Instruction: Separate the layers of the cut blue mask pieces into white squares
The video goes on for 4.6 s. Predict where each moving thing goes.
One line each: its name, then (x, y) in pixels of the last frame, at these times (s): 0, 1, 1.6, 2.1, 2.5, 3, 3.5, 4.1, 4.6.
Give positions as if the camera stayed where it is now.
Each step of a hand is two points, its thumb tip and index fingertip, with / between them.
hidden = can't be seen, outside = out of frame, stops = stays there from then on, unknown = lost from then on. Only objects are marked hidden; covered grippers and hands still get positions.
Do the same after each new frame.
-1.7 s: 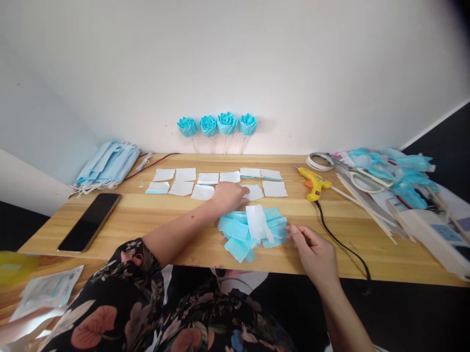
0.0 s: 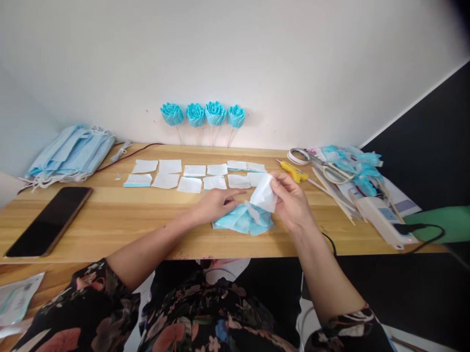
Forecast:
white and blue cut mask piece: (264, 194) (221, 175) (225, 178) (224, 174) (222, 172) (223, 172) (221, 173) (226, 174) (231, 174)
left hand: (236, 203)/(247, 192) (218, 168)/(219, 174) (223, 171)/(225, 175) (217, 166)/(214, 177) (217, 164)/(214, 172) (217, 162)/(215, 172) (215, 163)/(214, 173) (221, 166)/(219, 170) (213, 162)/(209, 162)
right hand: (271, 180)/(269, 176) (237, 164)/(235, 160) (230, 178)/(224, 171) (233, 174)/(230, 165) (233, 172)/(232, 164) (229, 174)/(228, 161) (226, 179)/(225, 176) (227, 178)/(226, 162) (239, 175)/(234, 170)

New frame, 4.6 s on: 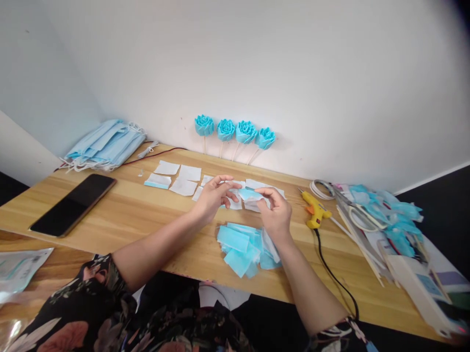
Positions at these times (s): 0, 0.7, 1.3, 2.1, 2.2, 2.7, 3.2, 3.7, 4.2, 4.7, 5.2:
white and blue cut mask piece: (250, 196) (241, 194) (244, 204) (244, 205) (245, 205) (245, 202) stops
left hand: (236, 182)/(231, 179) (243, 190)/(240, 191) (248, 193)/(243, 199) (249, 195)/(242, 203) (249, 194)/(242, 204) (242, 188)/(235, 202) (243, 186)/(235, 200) (244, 187)/(234, 202) (244, 188)/(237, 201) (247, 194)/(243, 205) (241, 186)/(240, 197)
right hand: (258, 199)/(254, 192) (260, 194)/(255, 181) (251, 196)/(251, 186) (251, 195)/(254, 204) (253, 195)/(254, 203) (257, 193)/(258, 201) (260, 190)/(249, 190) (257, 190)/(251, 187) (249, 197)/(247, 198) (252, 196)/(251, 203) (254, 194)/(251, 202)

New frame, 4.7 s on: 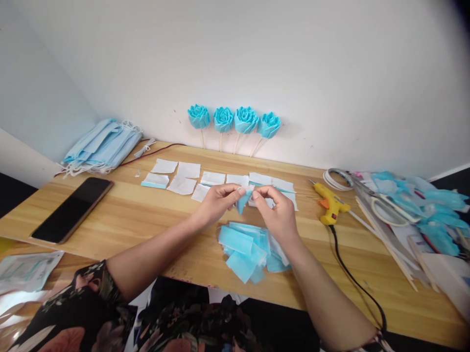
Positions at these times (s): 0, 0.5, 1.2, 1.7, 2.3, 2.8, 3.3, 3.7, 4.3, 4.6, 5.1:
white and blue cut mask piece: (244, 198) (244, 198) (243, 201) (250, 210) (247, 217) (245, 217) (253, 208) (255, 205) stops
left hand: (248, 190)/(245, 203) (241, 182)/(241, 194) (243, 183)/(235, 199) (254, 203)/(253, 201) (240, 180)/(239, 177) (241, 184)/(239, 185) (192, 138)/(189, 156) (126, 159)/(122, 168) (135, 168)/(134, 171) (131, 169)/(137, 172) (128, 177)/(137, 176)
right hand: (254, 193)/(254, 200) (257, 191)/(254, 199) (276, 182)/(267, 171) (255, 190)/(257, 173) (246, 200)/(244, 184) (242, 203)/(238, 189) (256, 191)/(253, 183) (259, 187)/(258, 182) stops

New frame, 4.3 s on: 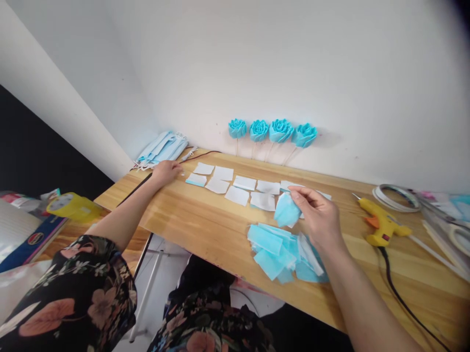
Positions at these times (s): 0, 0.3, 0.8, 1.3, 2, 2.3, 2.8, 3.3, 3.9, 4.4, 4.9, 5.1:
white and blue cut mask piece: (287, 209) (287, 208) (287, 209) (288, 208) (291, 201) (276, 189) (284, 193) (290, 195) (280, 189) stops
left hand: (182, 169)/(180, 171) (179, 169)/(182, 172) (176, 175)/(182, 176) (177, 173)/(174, 176) (296, 196)/(283, 201) (277, 182)/(271, 190) (283, 189)/(274, 200) (287, 196)/(280, 209) (279, 187)/(277, 191) (281, 188)/(280, 191) (274, 180)/(275, 188) (276, 180)/(275, 188)
right hand: (290, 192)/(289, 188) (291, 192)/(289, 188) (291, 192)/(290, 189) (294, 191)/(292, 188) (310, 186)/(296, 185) (308, 187)/(297, 193) (294, 192)/(293, 198) (304, 189)/(299, 194) (292, 198)/(288, 197) (292, 197)/(289, 186) (305, 188)/(299, 192) (308, 188)/(295, 192)

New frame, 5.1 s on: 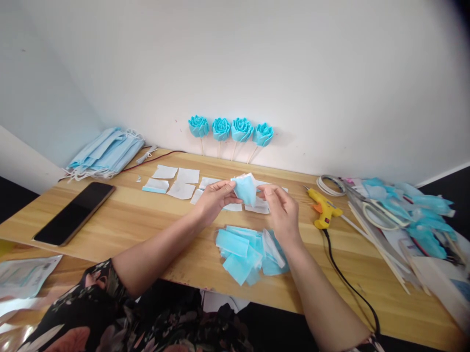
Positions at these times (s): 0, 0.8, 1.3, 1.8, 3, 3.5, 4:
white and blue cut mask piece: (246, 189) (252, 196) (249, 195) (246, 193) (246, 205) (249, 196) (246, 198)
left hand: (239, 181)/(239, 189) (246, 189)/(244, 200) (243, 187)/(242, 198) (240, 183)/(239, 189) (247, 198)/(255, 186) (240, 181)/(241, 183) (244, 194)/(240, 177)
right hand: (267, 187)/(257, 191) (268, 187)/(263, 188) (252, 195)/(255, 175) (261, 190)/(257, 178) (252, 195)/(254, 200) (260, 190)/(263, 190) (257, 192)/(259, 180)

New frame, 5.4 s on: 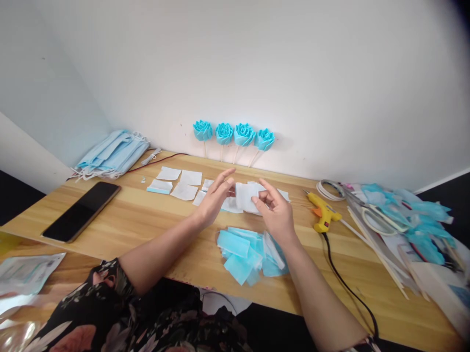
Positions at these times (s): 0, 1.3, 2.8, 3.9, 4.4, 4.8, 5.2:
white and blue cut mask piece: (248, 198) (156, 193) (154, 202) (151, 204) (153, 190) (152, 193) (191, 211)
left hand: (234, 181)/(235, 169) (151, 196)/(144, 182) (151, 194)/(151, 197) (143, 195)/(141, 199) (141, 191)/(139, 191) (137, 189)/(137, 191) (177, 204)/(175, 209)
right hand: (254, 198)/(258, 179) (258, 193)/(258, 182) (259, 192)/(258, 183) (260, 192)/(259, 184) (260, 192)/(259, 183) (261, 190)/(259, 182) (202, 217)/(196, 201)

